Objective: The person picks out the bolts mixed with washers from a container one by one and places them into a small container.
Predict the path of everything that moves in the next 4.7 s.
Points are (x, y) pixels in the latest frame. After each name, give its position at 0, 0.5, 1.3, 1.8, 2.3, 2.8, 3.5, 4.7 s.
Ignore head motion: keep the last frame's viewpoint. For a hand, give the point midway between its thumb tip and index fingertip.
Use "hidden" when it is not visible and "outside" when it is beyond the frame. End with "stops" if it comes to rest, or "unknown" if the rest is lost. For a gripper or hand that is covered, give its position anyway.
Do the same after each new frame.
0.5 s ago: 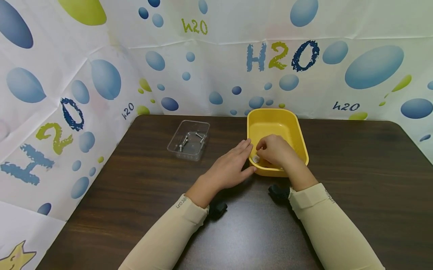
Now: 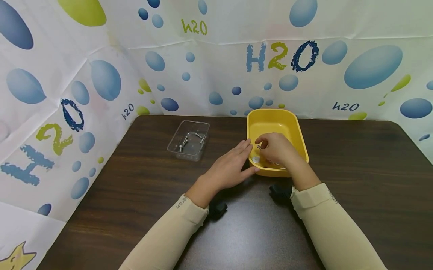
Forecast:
small silver bolt: (259, 146) (260, 144) (259, 132) (250, 128) (228, 130) (201, 138) (188, 146) hidden
right hand: (253, 148) (253, 145) (252, 132) (243, 127) (220, 130) (197, 135) (181, 147) (180, 150)

